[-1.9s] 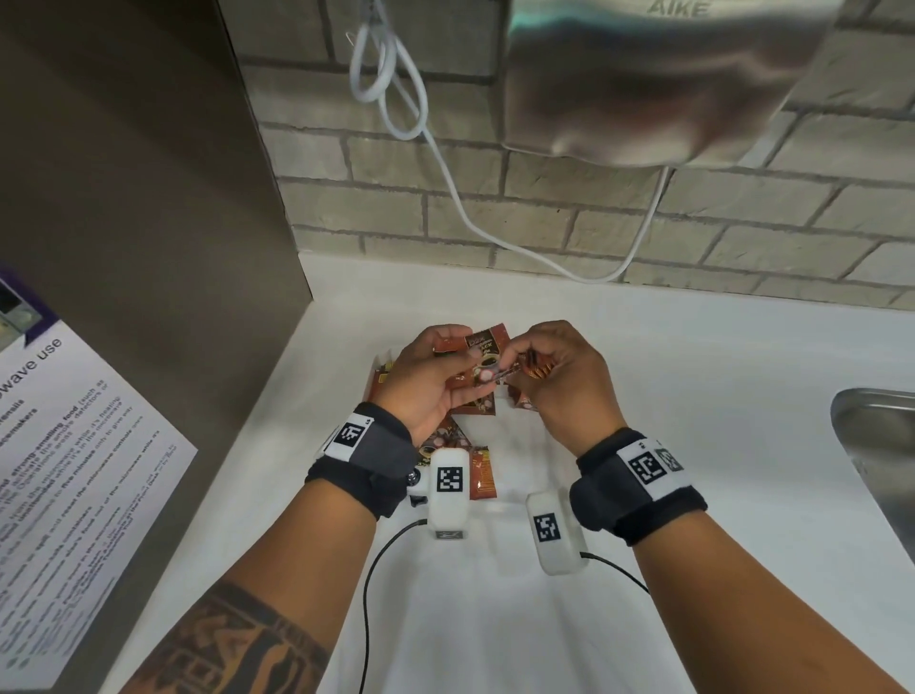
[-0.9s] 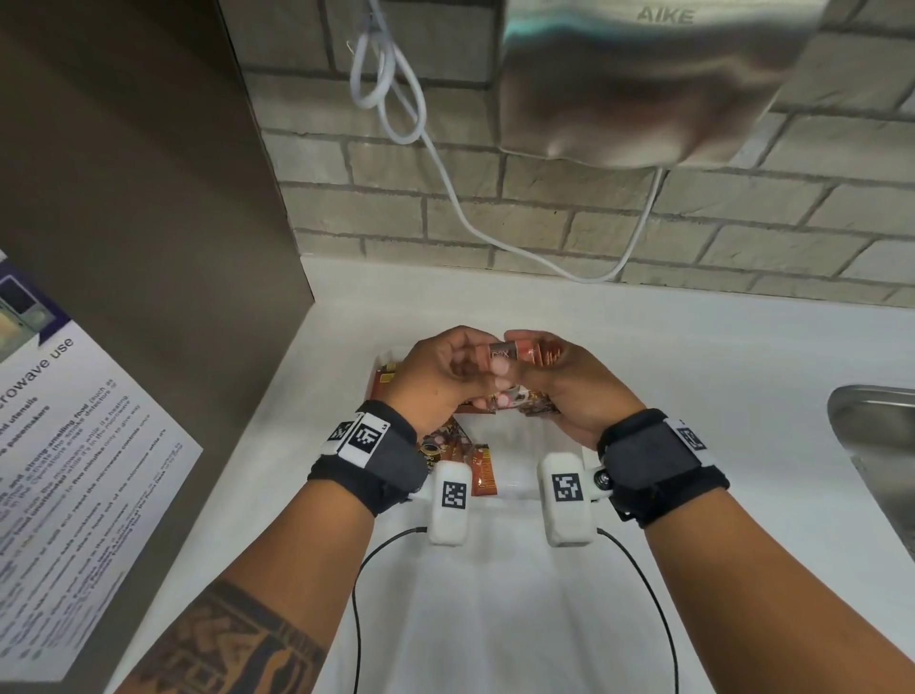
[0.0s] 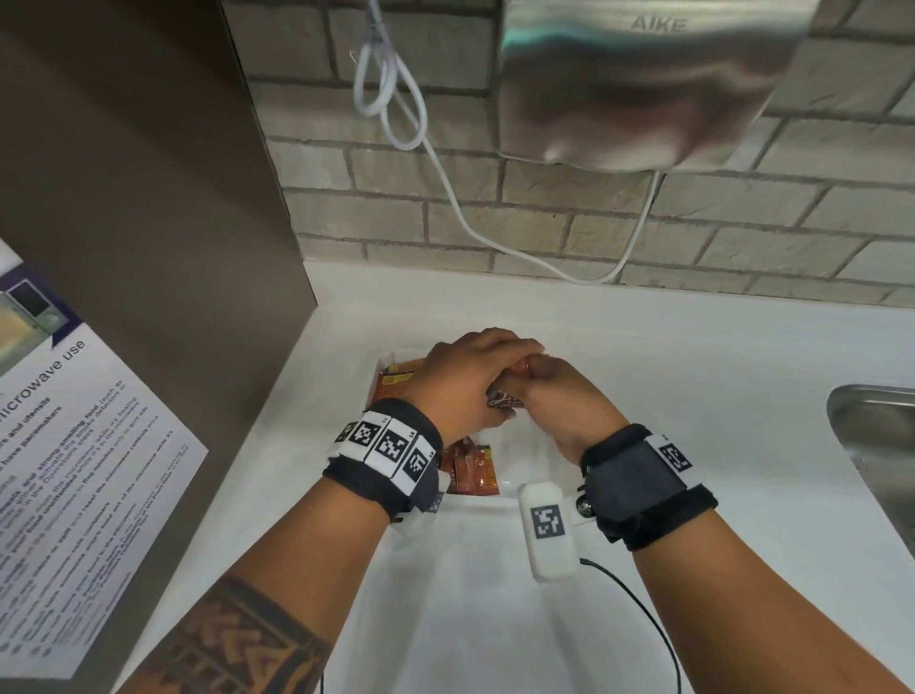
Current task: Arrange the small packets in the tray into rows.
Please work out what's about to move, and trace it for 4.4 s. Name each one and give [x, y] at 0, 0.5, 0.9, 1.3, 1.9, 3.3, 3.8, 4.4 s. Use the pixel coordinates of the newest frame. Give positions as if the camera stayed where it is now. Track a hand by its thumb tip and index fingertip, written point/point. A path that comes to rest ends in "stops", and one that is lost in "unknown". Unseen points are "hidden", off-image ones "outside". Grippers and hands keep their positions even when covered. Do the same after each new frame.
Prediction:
stack of orange sachets: [503, 392] [488, 371] [492, 382] [498, 367] [501, 424] [528, 433] [527, 406] [494, 415]
orange sachet: hidden hidden hidden hidden hidden hidden [532, 398] [552, 391]
left hand: [510, 412]/[540, 343] [518, 349]/[530, 326] [522, 373]/[522, 357] [524, 407]/[531, 361] [529, 437]/[525, 432] [543, 446]/[546, 433] [547, 430]/[553, 399] [529, 437]/[519, 421]
right hand: [495, 382]/[485, 386] [487, 365]/[473, 355] [509, 346]/[510, 338] [525, 354]/[525, 338] [566, 369]/[561, 374] [563, 375]/[556, 376] [547, 394]/[548, 384] [574, 376]/[573, 381]

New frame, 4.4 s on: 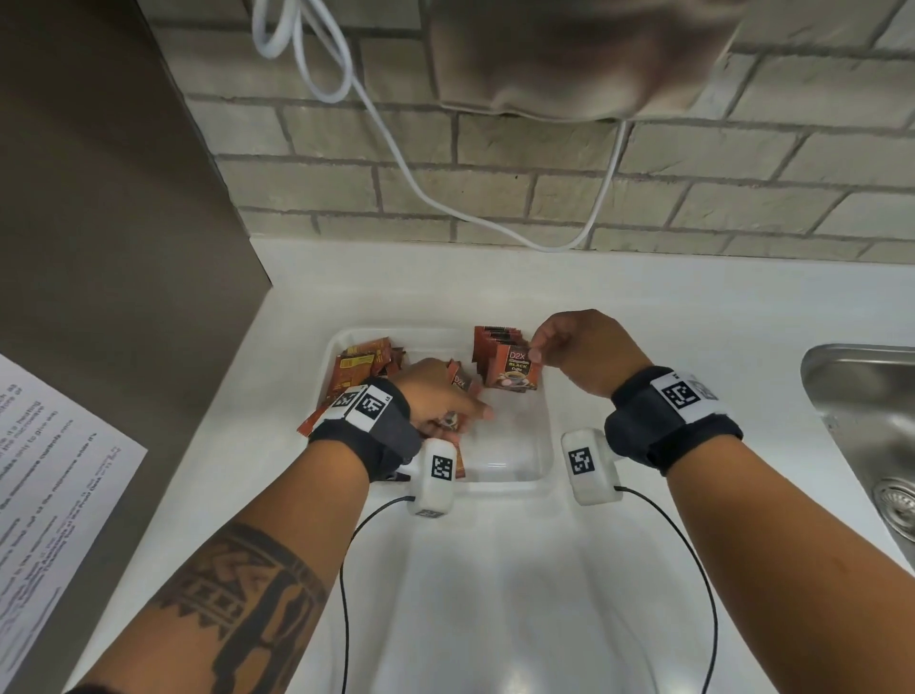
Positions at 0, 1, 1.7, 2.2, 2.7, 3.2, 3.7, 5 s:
stack of orange sachets: [456, 396] [494, 423] [491, 389] [483, 385] [470, 394] [492, 427] [494, 429] [461, 388]
left hand: [492, 418]/[483, 401] [531, 417]/[512, 418] [513, 416]/[521, 389] [513, 429]/[517, 395] [501, 404]/[483, 412] [531, 418]/[509, 428] [532, 421]/[514, 429] [490, 414]/[471, 411]
right hand: [539, 351]/[536, 356] [530, 365]/[522, 361] [507, 376]/[509, 366] [511, 359]/[513, 358] [531, 350]/[525, 352] [523, 364]/[518, 362] [524, 368]/[520, 362] [530, 351]/[529, 352]

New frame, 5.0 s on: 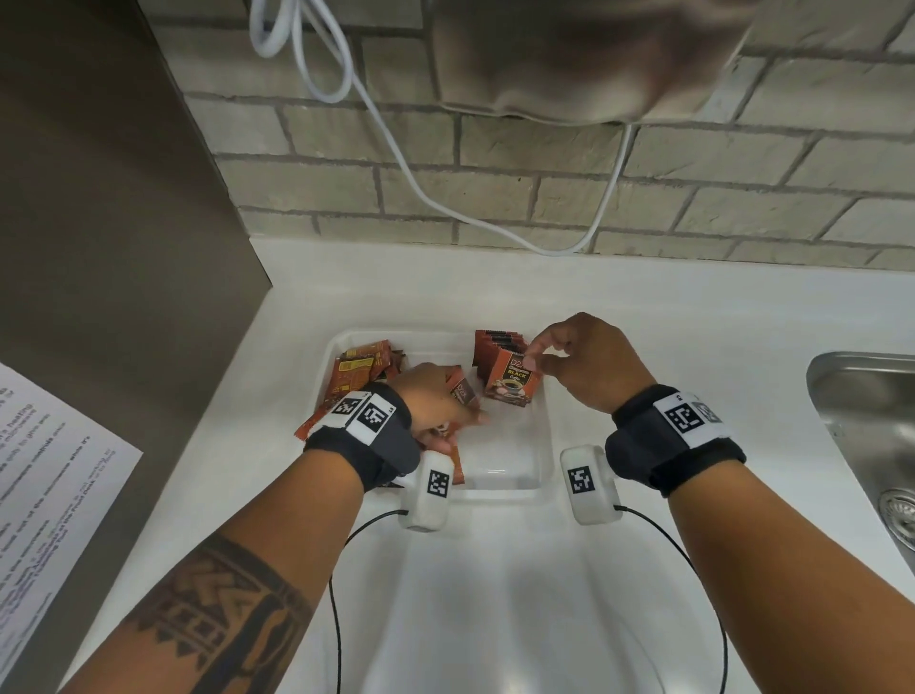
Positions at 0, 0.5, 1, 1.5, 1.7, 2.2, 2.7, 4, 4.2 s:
stack of orange sachets: [460, 393] [489, 445] [494, 438] [494, 410] [494, 395] [479, 379] [466, 406] [493, 429] [496, 402]
left hand: [490, 420]/[471, 417] [529, 433]/[504, 445] [533, 421]/[507, 440] [521, 415]/[521, 415] [521, 401]/[522, 393] [510, 420]/[508, 404] [469, 414]/[487, 409] [511, 431]/[516, 433] [517, 410]/[522, 412]
right hand: [531, 357]/[530, 358] [517, 377]/[511, 384] [521, 380]/[520, 368] [521, 363]/[528, 368] [515, 379]/[517, 381] [522, 359]/[523, 365] [531, 369]/[526, 375] stops

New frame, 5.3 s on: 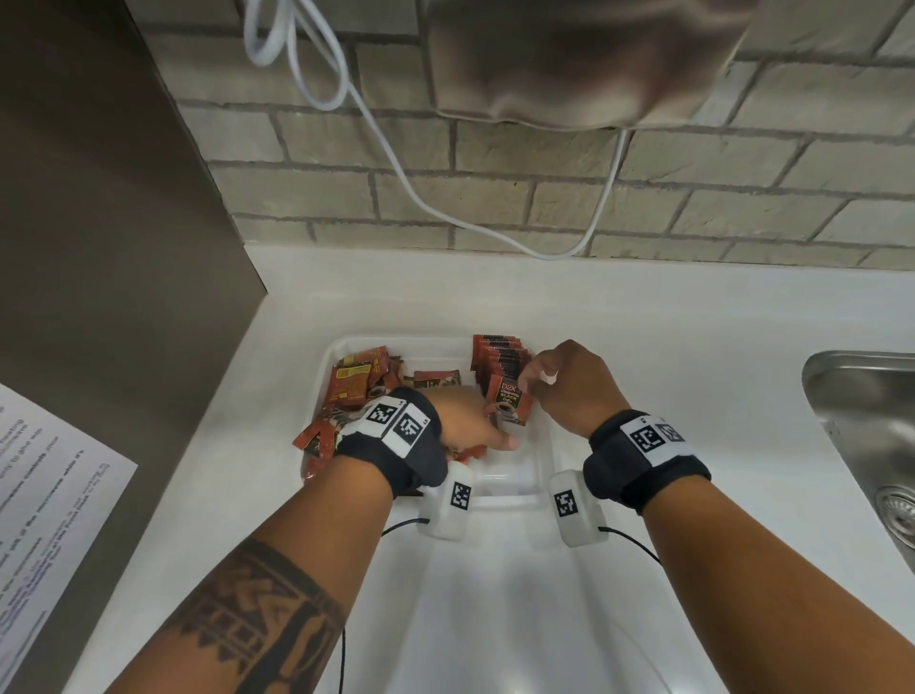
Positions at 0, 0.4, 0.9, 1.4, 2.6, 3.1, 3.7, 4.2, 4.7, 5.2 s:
stack of orange sachets: [470, 449] [488, 450] [489, 451] [491, 452] hidden hidden hidden hidden hidden hidden
left hand: [515, 437]/[491, 445] [529, 438]/[509, 434] [529, 436]/[510, 434] [517, 442]/[512, 444] [508, 442]/[508, 436] [522, 440]/[521, 417] [522, 443]/[517, 428] [468, 404]/[456, 410] [405, 405]/[434, 403] [394, 429]/[422, 410]
right hand: [539, 376]/[527, 385] [532, 383]/[520, 390] [529, 393]/[524, 387] [534, 384]/[529, 383] [529, 386]/[520, 391] [528, 390]/[522, 388] [520, 402]/[519, 391] [528, 389]/[522, 393] [441, 456]/[457, 437] [413, 448]/[420, 443]

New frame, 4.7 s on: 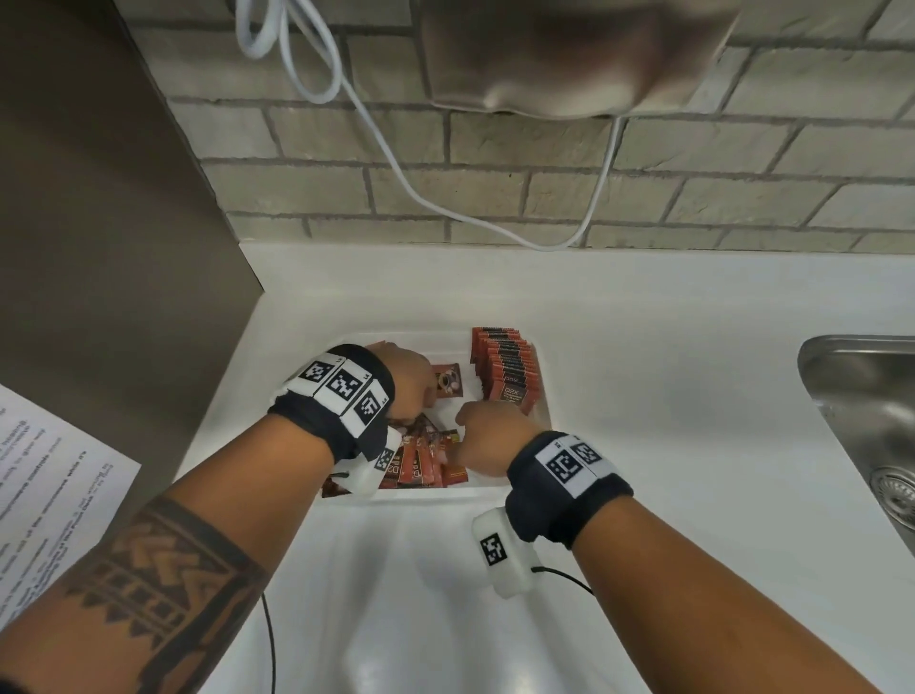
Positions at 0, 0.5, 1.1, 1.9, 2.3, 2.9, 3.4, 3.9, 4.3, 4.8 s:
bunch of orange sachets: [429, 461] [417, 456] [447, 450] [482, 408] [482, 364] [424, 358] [420, 360] [428, 355] [424, 365] [439, 376]
left hand: [407, 398]/[436, 396] [396, 422]/[423, 403] [404, 435]/[420, 405] [461, 340]/[464, 342] [486, 358]/[489, 315] [426, 334]/[428, 303] [417, 339]/[420, 300] [416, 331]/[425, 315] [411, 337]/[435, 328] [440, 359]/[452, 340]
right hand: [444, 448]/[459, 429] [416, 441]/[423, 435] [460, 425]/[467, 436] [500, 392]/[497, 393] [505, 360]/[508, 354] [493, 371]/[498, 348] [492, 384]/[464, 351] [462, 366]/[465, 340] [468, 352]/[485, 328] [459, 403]/[453, 367]

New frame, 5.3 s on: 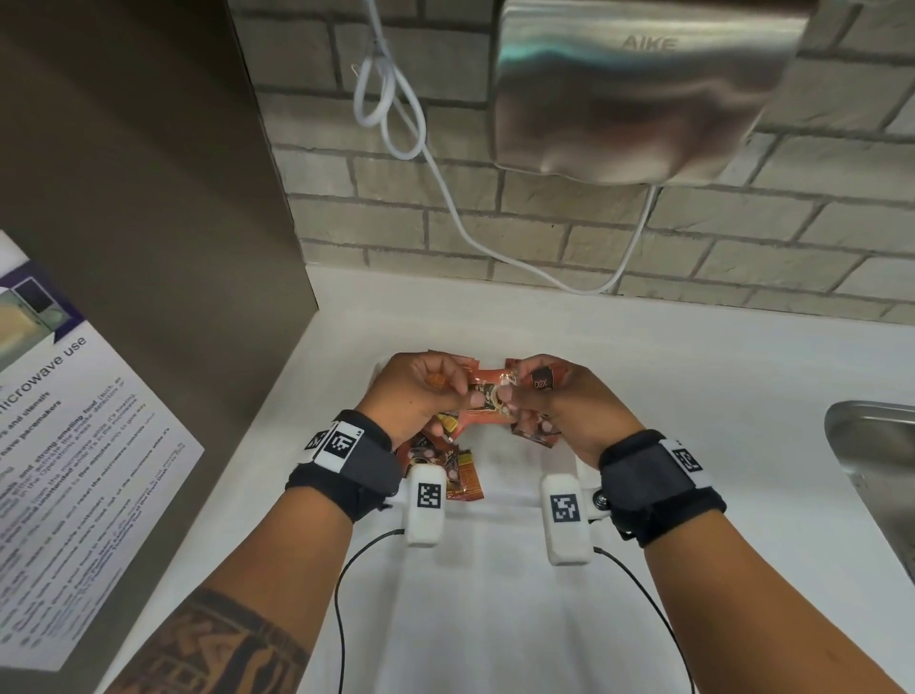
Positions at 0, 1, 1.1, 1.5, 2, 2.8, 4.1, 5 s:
bunch of orange sachets: [479, 396] [468, 407] [465, 395] [468, 383] [459, 373] [470, 383] [526, 385] [513, 413]
left hand: [480, 398]/[463, 393] [475, 362]/[474, 365] [464, 362]/[467, 365] [478, 374]/[472, 356] [480, 368]/[473, 349] [480, 381]/[479, 371] [516, 400]/[502, 395] [510, 430]/[543, 368]
right hand: [501, 394]/[510, 380] [510, 377]/[513, 362] [506, 379]/[510, 367] [515, 415]/[510, 398] [502, 382]/[507, 376] [530, 368]/[526, 345] [496, 381]/[504, 362] [504, 395]/[494, 393]

